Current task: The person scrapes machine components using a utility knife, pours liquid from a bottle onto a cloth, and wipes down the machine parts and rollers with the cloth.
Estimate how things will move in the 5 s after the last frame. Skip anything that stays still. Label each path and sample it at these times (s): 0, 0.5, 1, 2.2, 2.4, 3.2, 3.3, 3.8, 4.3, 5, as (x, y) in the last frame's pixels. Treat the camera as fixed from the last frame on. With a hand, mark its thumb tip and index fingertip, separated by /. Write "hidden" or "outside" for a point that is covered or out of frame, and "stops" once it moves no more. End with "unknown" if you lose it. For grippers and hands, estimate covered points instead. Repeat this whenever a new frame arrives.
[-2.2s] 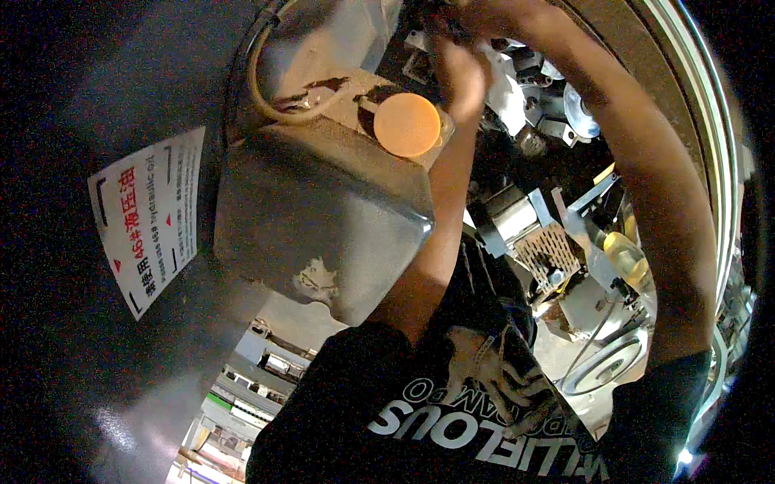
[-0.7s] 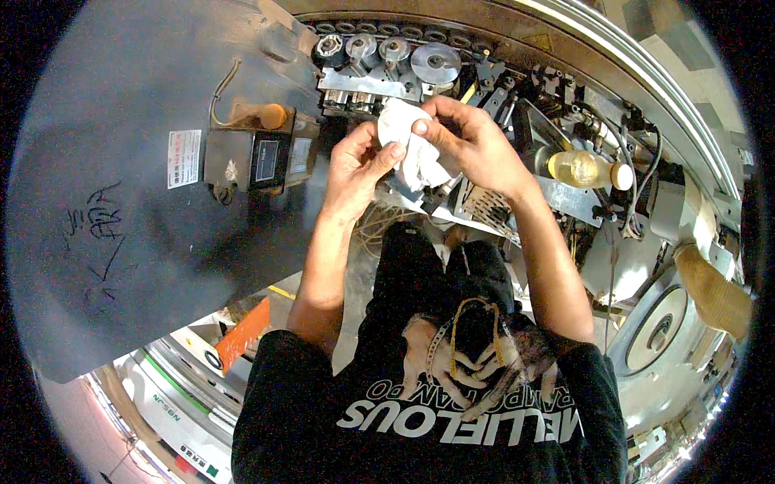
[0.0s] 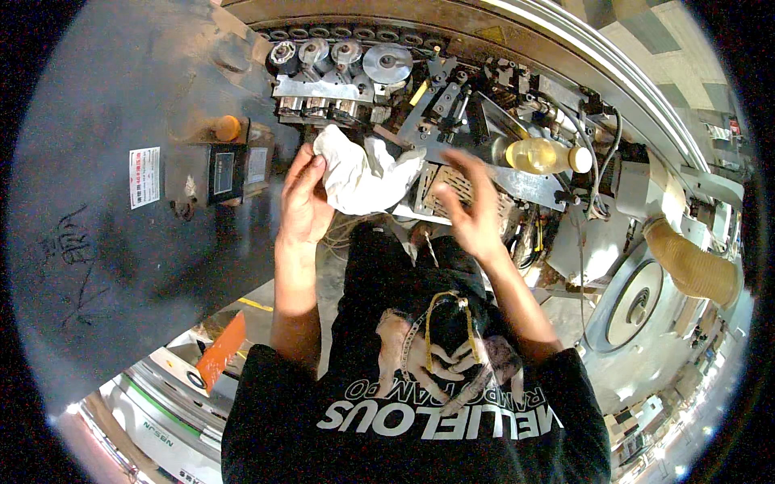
white cloth: (361, 174) (350, 179) (335, 179) (370, 257) (366, 255) (373, 272) (365, 289) (357, 326) (413, 210) (388, 264)
left hand: (316, 155)/(329, 139) (305, 166)/(322, 159) (284, 170)/(280, 161) (332, 280)/(328, 255) (307, 296)/(313, 254) (322, 279)/(302, 251) (305, 308)/(266, 274) (185, 352)/(228, 249) (378, 228)/(332, 174) (358, 240)/(358, 217)
right hand: (435, 190)/(450, 157) (347, 212)/(352, 204) (364, 167)/(370, 151) (370, 230)/(361, 224) (396, 211)/(381, 205) (412, 281)/(432, 242) (424, 317)/(456, 282) (422, 334)/(390, 77) (458, 207)/(477, 142) (405, 256)/(399, 238)

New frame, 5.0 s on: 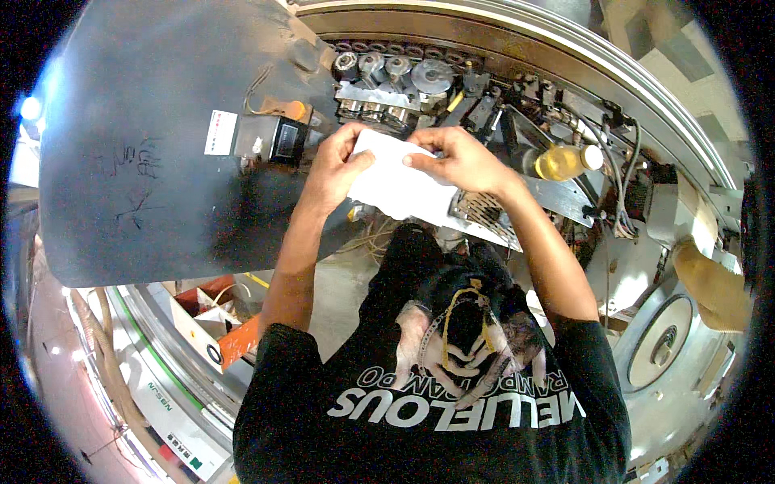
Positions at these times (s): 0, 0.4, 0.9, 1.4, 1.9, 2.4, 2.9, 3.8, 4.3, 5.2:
white cloth: (397, 178) (424, 172) (346, 132) (330, 94) (321, 70) (320, 75) (326, 74) (340, 76) (336, 73) (334, 63)
plastic bottle of yellow liquid: (566, 162) (566, 162) (552, 145) (419, 97) (334, 65) (327, 59) (320, 55) (318, 56) (333, 53) (522, 130)
left hand: (378, 157)/(380, 145) (395, 163)/(399, 152) (331, 129)/(329, 124) (315, 96)/(319, 91) (311, 75)/(318, 76) (311, 77)/(322, 73) (314, 76)/(322, 71) (326, 81)/(328, 80) (323, 81)/(328, 73) (339, 62)/(341, 58)
right hand: (408, 164)/(407, 158) (427, 150)/(428, 155) (530, 148)/(570, 147) (428, 121)/(439, 85) (354, 78)/(358, 49) (345, 70)/(351, 45) (341, 63)/(340, 39) (341, 59)/(337, 38) (361, 63)/(357, 35) (516, 140)/(544, 124)

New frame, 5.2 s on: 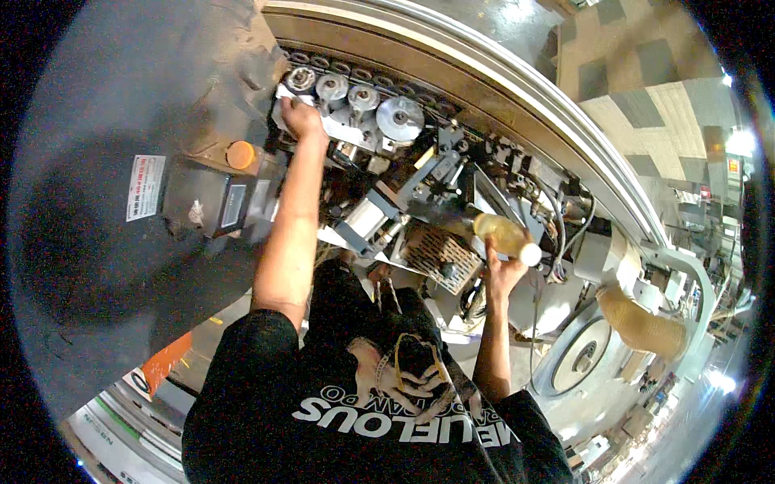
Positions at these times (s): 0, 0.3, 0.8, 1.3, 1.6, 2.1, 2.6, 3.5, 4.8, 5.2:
white cloth: (291, 97) (293, 110) (279, 109) (274, 103) (269, 100) (265, 99) (269, 100) (272, 106) stops
plastic bottle of yellow liquid: (505, 237) (513, 235) (487, 221) stops
left hand: (297, 97)/(300, 91) (294, 112)/(291, 103) (288, 116)/(291, 107) (288, 98)/(286, 88) (289, 87)/(284, 82) (289, 91)/(283, 82) (290, 97)/(282, 86) (301, 100)/(283, 86) (298, 106)/(288, 91) (296, 108)/(289, 98)
right hand: (494, 242)/(526, 230) (500, 238)/(531, 226) (302, 109)/(295, 86) (279, 92)/(281, 65) (286, 89)/(286, 62) (284, 86)/(283, 65) (288, 90)/(276, 66) (290, 80)/(296, 64) (285, 92)/(295, 78) (282, 83)/(286, 63)

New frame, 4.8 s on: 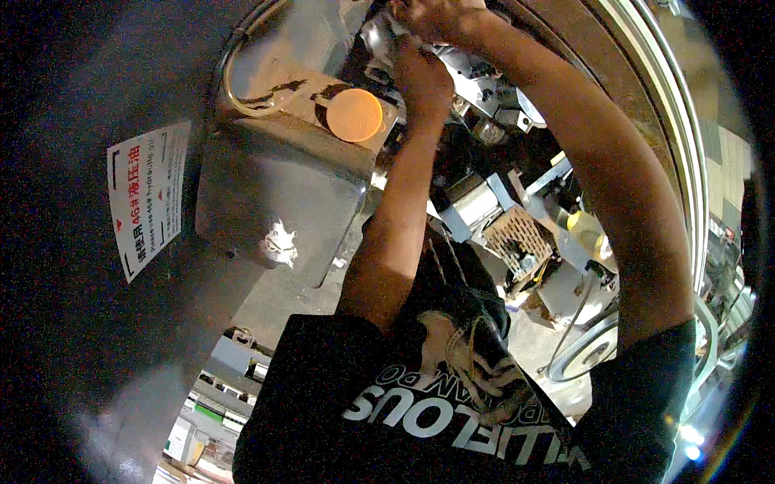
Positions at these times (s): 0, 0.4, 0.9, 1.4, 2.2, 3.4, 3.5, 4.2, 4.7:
left hand: (427, 43)/(414, 18) (418, 45)/(405, 27) (402, 28)/(398, 17) (412, 53)/(405, 49) (432, 51)/(424, 53) (440, 45)/(417, 33) (439, 80)/(420, 58) (415, 47)/(403, 34) (405, 38)/(400, 30)
right hand: (409, 18)/(423, 2) (414, 5)/outside (405, 16)/outside (405, 20)/outside (418, 31)/outside (411, 20)/outside (412, 29)/(401, 1) (417, 40)/(399, 12) (406, 25)/outside

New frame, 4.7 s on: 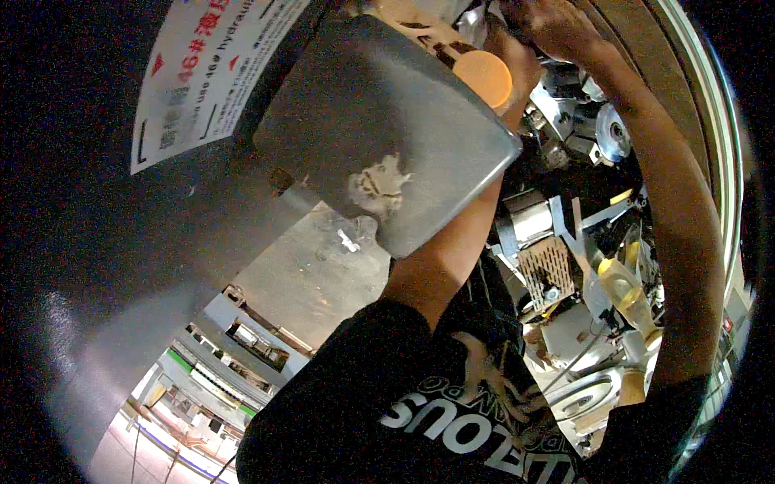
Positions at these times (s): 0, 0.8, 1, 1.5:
white cloth: (473, 23) (468, 31) (478, 34) (502, 43)
left hand: (500, 29)/(494, 21) (502, 32)/(516, 26) (513, 25)/(524, 20) (513, 56)/(514, 43)

